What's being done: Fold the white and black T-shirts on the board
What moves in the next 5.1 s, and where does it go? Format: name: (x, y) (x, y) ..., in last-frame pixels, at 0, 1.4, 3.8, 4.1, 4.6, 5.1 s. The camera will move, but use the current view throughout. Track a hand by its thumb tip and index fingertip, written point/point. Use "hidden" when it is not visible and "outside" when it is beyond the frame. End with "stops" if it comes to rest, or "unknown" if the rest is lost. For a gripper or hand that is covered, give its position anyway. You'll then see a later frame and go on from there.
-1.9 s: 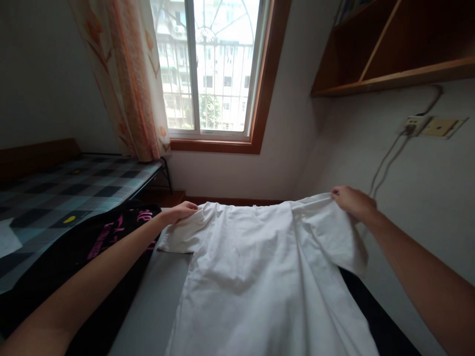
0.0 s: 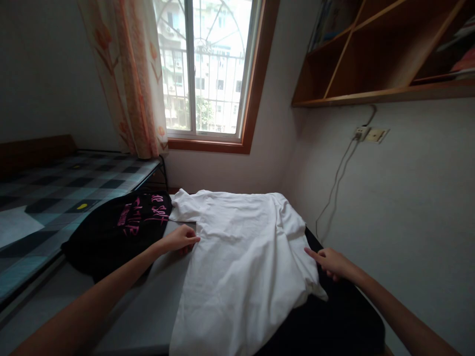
white T-shirt: (241, 259) (266, 290) (269, 282) stops
black T-shirt with pink lettering: (119, 232) (119, 232) (236, 229) stops
left hand: (204, 238)/(193, 244) (193, 294)/(203, 274) (211, 196)/(205, 188) (226, 228)/(225, 217) (217, 225)/(217, 224) (225, 232)/(224, 229)
right hand: (303, 247)/(319, 262) (391, 327)/(387, 317) unknown

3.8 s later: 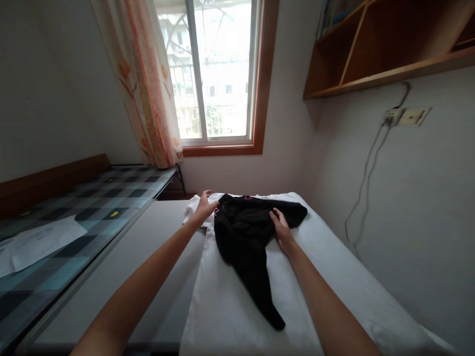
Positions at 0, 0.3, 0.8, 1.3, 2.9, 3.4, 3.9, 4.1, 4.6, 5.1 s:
black T-shirt with pink lettering: (249, 232) (250, 234) (247, 234) (248, 234) (245, 236) (239, 244) (240, 250) (245, 250) (257, 251) (265, 239)
left hand: (221, 199)/(215, 192) (237, 231)/(237, 220) (229, 229)/(229, 228) (236, 235)/(235, 232) (234, 244)/(225, 247) (224, 221)/(224, 221) (244, 220)/(243, 219) (258, 210)/(261, 214) (244, 223)/(245, 222) (214, 192)/(221, 184)

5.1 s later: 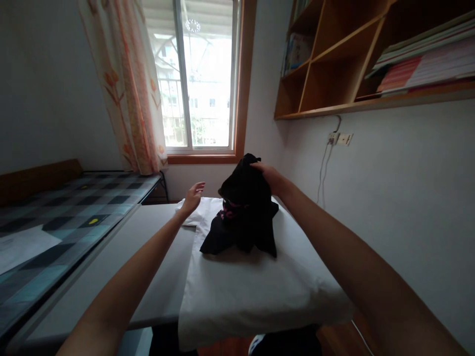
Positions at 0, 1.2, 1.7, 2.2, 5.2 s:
black T-shirt with pink lettering: (245, 213) (268, 207) (251, 245) (251, 244) (253, 266)
left hand: (204, 192)/(210, 186) (201, 188)/(200, 188) (205, 228)/(202, 219) (211, 236)/(211, 224) (192, 217)/(191, 211)
right hand: (247, 166)/(245, 167) (326, 171)/(319, 180) unknown

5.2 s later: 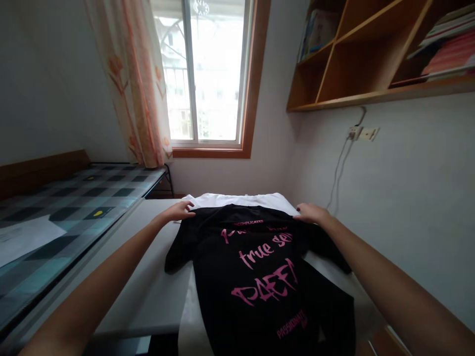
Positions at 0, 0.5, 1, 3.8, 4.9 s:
black T-shirt with pink lettering: (260, 272) (259, 269) (257, 247) (259, 255) (265, 248)
left hand: (195, 215)/(194, 209) (210, 210)/(210, 211) (213, 182)/(212, 185) (197, 214)/(189, 222) (202, 253)/(207, 246)
right hand: (292, 216)/(293, 212) (275, 213)/(278, 211) (285, 176)/(286, 175) (293, 221)/(291, 213) (374, 262)/(358, 245)

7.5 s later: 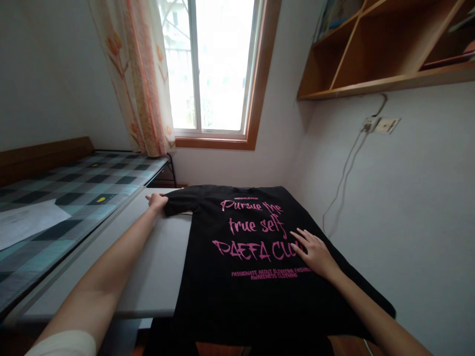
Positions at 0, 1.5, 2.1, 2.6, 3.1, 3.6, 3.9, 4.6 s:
white T-shirt: hidden (293, 209) (290, 210) (288, 210) (285, 207) (277, 202) (280, 202) (286, 205)
black T-shirt with pink lettering: (258, 254) (206, 253) (204, 255) (210, 255) (206, 250) (203, 240) (206, 243) (214, 248)
right hand: (292, 245)/(290, 233) (240, 241)/(244, 229) (236, 240)/(240, 229) (234, 214)/(236, 205) (228, 211)/(232, 202) (227, 205)/(229, 197) (231, 208)/(233, 200) (239, 214)/(239, 205)

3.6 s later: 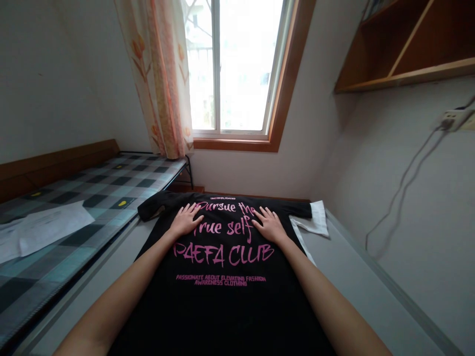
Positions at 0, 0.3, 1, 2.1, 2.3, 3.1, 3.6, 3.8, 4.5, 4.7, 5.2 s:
white T-shirt: (315, 222) (320, 222) (329, 228) (331, 229) (328, 225) (336, 242) (362, 280) (368, 281) (301, 284) (282, 289) (278, 291)
black T-shirt with pink lettering: (223, 259) (226, 263) (236, 272) (237, 272) (237, 262) (229, 252) (224, 261) (224, 263) (226, 247) stops
right hand: (252, 221)/(253, 210) (258, 226)/(258, 214) (267, 234)/(267, 221) (275, 225)/(271, 214) (275, 220)/(272, 210) (279, 223)/(279, 215) (282, 244)/(285, 231) (284, 234)/(285, 225) (277, 219)/(276, 210) (277, 215)/(278, 208) (279, 217)/(281, 210)

